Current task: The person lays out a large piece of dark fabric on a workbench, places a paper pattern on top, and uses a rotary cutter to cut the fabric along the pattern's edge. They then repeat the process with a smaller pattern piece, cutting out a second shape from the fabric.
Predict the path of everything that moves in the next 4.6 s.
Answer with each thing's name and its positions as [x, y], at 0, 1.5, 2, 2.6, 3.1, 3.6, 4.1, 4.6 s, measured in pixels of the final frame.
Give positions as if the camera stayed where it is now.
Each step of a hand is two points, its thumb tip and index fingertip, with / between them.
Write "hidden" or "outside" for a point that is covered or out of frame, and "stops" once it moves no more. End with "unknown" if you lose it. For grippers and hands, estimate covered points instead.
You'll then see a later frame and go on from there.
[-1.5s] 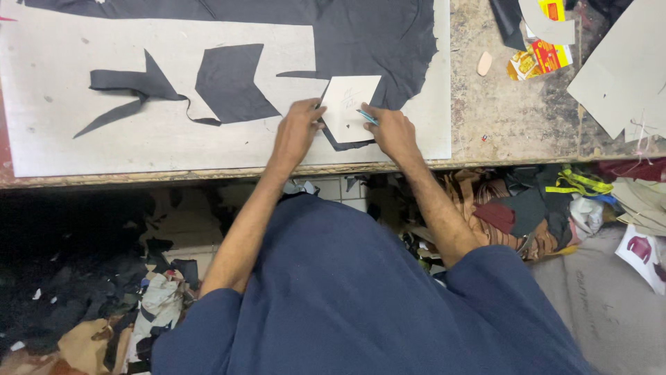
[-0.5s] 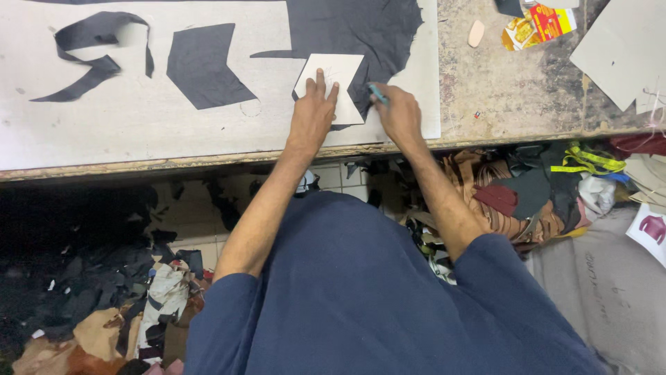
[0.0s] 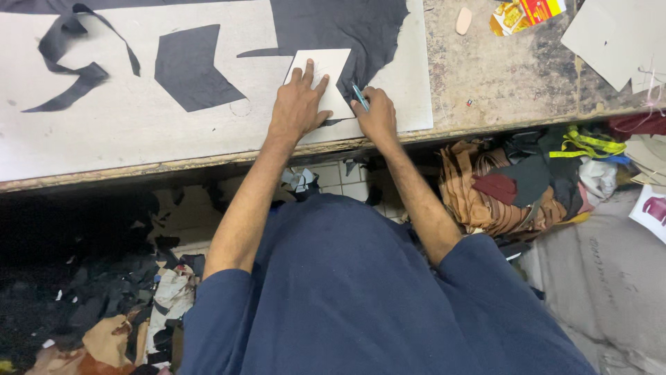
white chevron-shaped card pattern: [323, 83] [326, 81] [325, 85] [326, 86] [330, 95] [325, 101] [325, 93] [320, 95]
light blue cutting knife: [360, 97] [342, 115] [434, 110] [302, 105] [332, 152] [337, 42] [361, 16] [375, 53]
left hand: [330, 117]/[325, 75] [325, 81]/[324, 74] [310, 100]/[331, 76] [304, 83]/[335, 75] [316, 83]/[336, 81] [338, 118]/[337, 95] [329, 102]/[335, 75] [323, 104]/[331, 77]
right hand: [350, 98]/[360, 93] [326, 122]/[310, 111] [415, 115]/[406, 112] [301, 104]/[299, 94] [332, 154]/[328, 142] [312, 77]/[302, 74] [328, 46]/[318, 44] [339, 64]/[331, 55]

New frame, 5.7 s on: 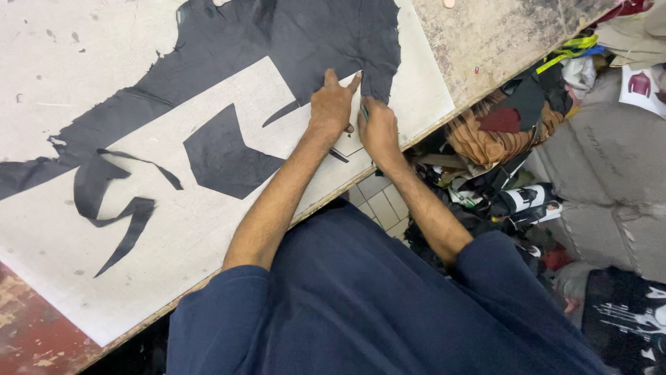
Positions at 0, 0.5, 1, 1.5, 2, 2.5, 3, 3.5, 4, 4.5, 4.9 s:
white chevron-shaped card pattern: [342, 112] [342, 114] [355, 133] [353, 149] [344, 137] [405, 24] [418, 41] [412, 37] outside stops
light blue cutting knife: [365, 109] [376, 106] [386, 103] [363, 116] [370, 104] [442, 44] [442, 67] [438, 65] outside [489, 31] [489, 31]
dark chevron-shaped leather piece: [224, 154] [224, 154] [224, 154] [224, 154] [231, 162] [268, 95] outside hidden hidden hidden hidden
dark chevron-shaped leather piece: hidden hidden [328, 93] [331, 94] [207, 146] [247, 88] outside hidden hidden hidden hidden
left hand: [347, 131]/[357, 73] [339, 118]/[354, 72] [352, 144]/[344, 99] [320, 110]/[311, 113] [203, 161]/[173, 167] [260, 100]/[240, 77] outside [353, 11]/outside [399, 106]/[387, 58] [394, 134]/[382, 114] [393, 113]/[390, 102]
right hand: [360, 111]/[362, 101] [374, 122]/[367, 111] [392, 115]/[382, 97] [369, 118]/[360, 105] [370, 112]/[365, 98] [434, 44]/[435, 41] [438, 68]/[445, 60] [434, 63]/[437, 62] outside [444, 56]/[451, 28] [380, 78]/[376, 56]

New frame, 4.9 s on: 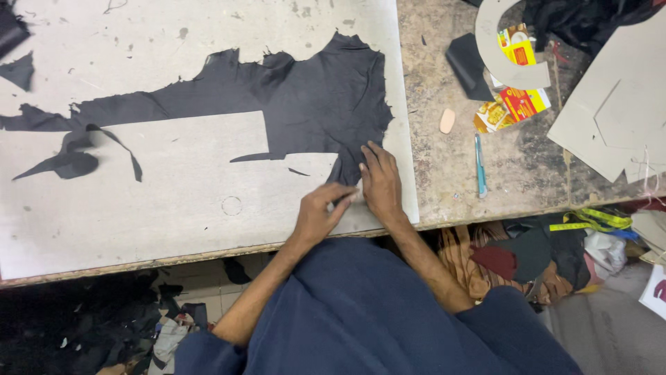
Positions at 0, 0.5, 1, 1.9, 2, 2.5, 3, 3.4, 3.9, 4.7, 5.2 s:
large dark leather sheet: [321, 106] [317, 104] [309, 106] [306, 105] [303, 111] [310, 111] [314, 103] [314, 105] [314, 105] [324, 103] [303, 116]
curved arch-shaped card pattern: [489, 47] [489, 47] [489, 47] [489, 47] [489, 47] [490, 24] outside [290, 86] [285, 91] [288, 114] [419, 17]
left hand: [351, 200]/[354, 189] [229, 71]/[190, 52] [213, 73]/[200, 82] [165, 136]/[139, 115] [156, 125]/[132, 117] [156, 123]/[134, 122] [152, 126]/[131, 131] [200, 116]/[185, 108] [258, 80]/[238, 60] [252, 60]/[252, 52] [178, 99]/[135, 89]
right hand: [362, 166]/[364, 147] [310, 182]/[298, 135] [316, 138]/[326, 96] [273, 155]/[264, 133] [336, 115]/[334, 97] [488, 80]/[513, 41] [469, 25]/[472, 24] [277, 98]/[279, 101] [300, 112]/[311, 78] [312, 131]/[316, 105] [401, 76]/[427, 43]

